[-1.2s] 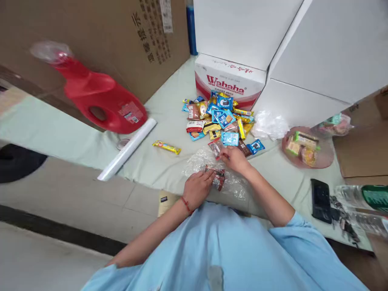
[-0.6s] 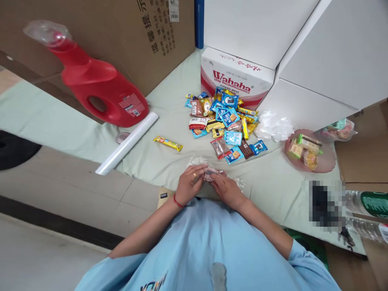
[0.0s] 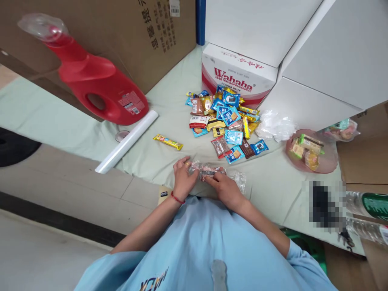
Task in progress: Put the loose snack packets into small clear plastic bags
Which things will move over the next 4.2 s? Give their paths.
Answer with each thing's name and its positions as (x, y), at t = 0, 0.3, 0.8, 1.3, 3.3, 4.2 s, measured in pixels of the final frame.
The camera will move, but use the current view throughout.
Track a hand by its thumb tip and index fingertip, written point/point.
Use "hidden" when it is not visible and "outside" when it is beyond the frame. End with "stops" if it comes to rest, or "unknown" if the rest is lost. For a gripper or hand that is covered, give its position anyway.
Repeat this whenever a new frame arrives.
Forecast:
clear plastic bag: (217, 172) (227, 174) (223, 177) (202, 170) (300, 155) (301, 162)
dark red snack packet: (212, 171) (215, 171) (218, 175) (202, 170) (300, 155) (301, 162)
left hand: (198, 168)/(196, 167) (208, 179)/(213, 179) (207, 188)/(219, 179) (203, 193)/(213, 183) (197, 179)/(203, 176) (219, 170)/(224, 172)
right hand: (212, 185)/(203, 178) (211, 184)/(203, 181) (237, 182)/(237, 179) (204, 164)/(203, 167) (309, 153)/(308, 151) (242, 169)/(244, 167)

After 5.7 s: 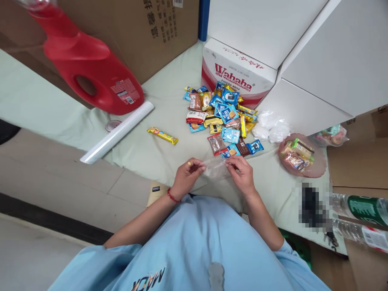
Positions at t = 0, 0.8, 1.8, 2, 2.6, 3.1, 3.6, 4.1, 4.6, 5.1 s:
clear plastic bag: (216, 167) (217, 175) (210, 165) (213, 170) (220, 174) (223, 176) (216, 178) stops
yellow snack packet with black stripe: (214, 124) (214, 124) (214, 124) (214, 124) (214, 124) (214, 124) (214, 124) (204, 111) (213, 118) (215, 122)
left hand: (205, 167)/(202, 167) (192, 168)/(193, 165) (203, 158)/(201, 160) (193, 159)/(189, 158) (204, 164)/(208, 157) (197, 167)/(201, 155) stops
right hand: (228, 165)/(224, 163) (250, 172)/(250, 172) (213, 171)/(212, 168) (237, 167)/(236, 168) (238, 166)/(245, 156) (253, 162)/(253, 162) (213, 127)/(210, 116) (196, 113)/(207, 109) (209, 120)/(221, 116) (214, 130)/(221, 120)

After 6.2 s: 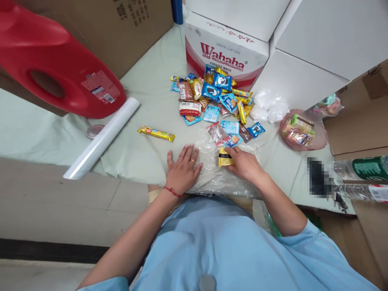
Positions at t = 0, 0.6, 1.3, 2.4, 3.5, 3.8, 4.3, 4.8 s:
clear plastic bag: (221, 170) (221, 170) (227, 166) (226, 163) (232, 157) (233, 156) (234, 155) (226, 154)
left hand: (200, 164)/(200, 148) (192, 166)/(200, 152) (196, 170)/(203, 161) (195, 168)/(205, 164) (222, 164)/(233, 158) (227, 164)/(233, 158) (227, 163)/(232, 158) (221, 166)/(230, 166)
right hand: (228, 165)/(224, 149) (241, 197)/(235, 191) (252, 158)/(248, 160) (252, 155)/(252, 161) (237, 137)/(237, 130) (235, 136)/(234, 136) (233, 139)/(231, 140) (228, 168)/(220, 159)

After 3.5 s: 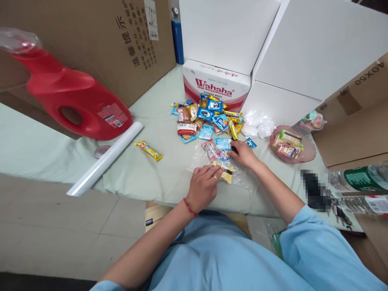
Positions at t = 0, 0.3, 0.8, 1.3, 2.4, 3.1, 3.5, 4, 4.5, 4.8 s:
clear plastic bag: (226, 171) (227, 170) (228, 170) (219, 168) (211, 168) (221, 166) (231, 176) (218, 168) (212, 165) (217, 168)
yellow snack packet with black stripe: (224, 172) (224, 171) (224, 171) (220, 168) (218, 170) (219, 165) (222, 169) (217, 168) (212, 164) (217, 168)
left hand: (214, 178)/(225, 171) (220, 178)/(226, 172) (220, 177)/(226, 172) (214, 180)/(223, 180) (197, 163)/(191, 156) (229, 182)/(231, 170) (224, 187)/(231, 174) (222, 188)/(230, 179) (200, 195)/(205, 190) (188, 180)/(191, 177)
right hand: (230, 152)/(230, 145) (229, 151)/(228, 151) (225, 154)/(224, 155) (222, 183)/(214, 174) (227, 182)/(215, 173) (227, 183)/(219, 180) (243, 177)/(241, 173) (223, 166)/(225, 168) (204, 169)/(210, 163) (221, 172)/(218, 168)

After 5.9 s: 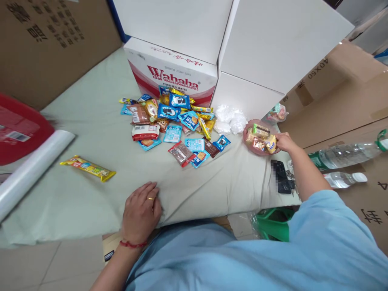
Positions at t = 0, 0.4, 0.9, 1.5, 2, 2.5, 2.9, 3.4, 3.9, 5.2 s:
clear plastic bag: hidden hidden (237, 125) (226, 121) (193, 181) (188, 179) (182, 189) (189, 180) (167, 187) (190, 182)
left hand: (156, 198)/(161, 190) (157, 198)/(161, 190) (156, 198)/(161, 191) (155, 199)/(161, 191) (191, 195)/(185, 185) (175, 192)/(173, 192) (176, 201)/(173, 200) (164, 206)/(165, 204) (134, 208)/(131, 211) (185, 179)/(181, 168)
right hand: (276, 144)/(271, 141) (270, 142)/(266, 143) (246, 128)/(242, 127) (232, 113)/(232, 116) (201, 182)/(200, 183) (210, 179)/(208, 177) (197, 187)/(194, 186) (210, 173)/(212, 172) (196, 188)/(195, 175) (203, 184)/(204, 184)

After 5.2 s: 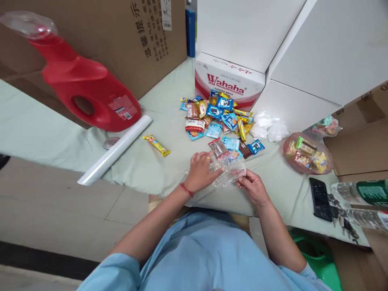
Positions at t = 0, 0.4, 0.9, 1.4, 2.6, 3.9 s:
clear plastic bag: (226, 172) (215, 166) (204, 176) (211, 179) (222, 180) (231, 182)
left hand: (221, 169)/(218, 160) (188, 158)/(191, 159) (221, 201)/(225, 191) (203, 169)/(197, 166) (198, 172)/(203, 172) (203, 173)/(207, 162)
right hand: (237, 177)/(236, 178) (244, 169)/(246, 170) (220, 185)/(220, 167) (219, 175)/(216, 176) (236, 160)/(235, 163) (231, 124)/(226, 114)

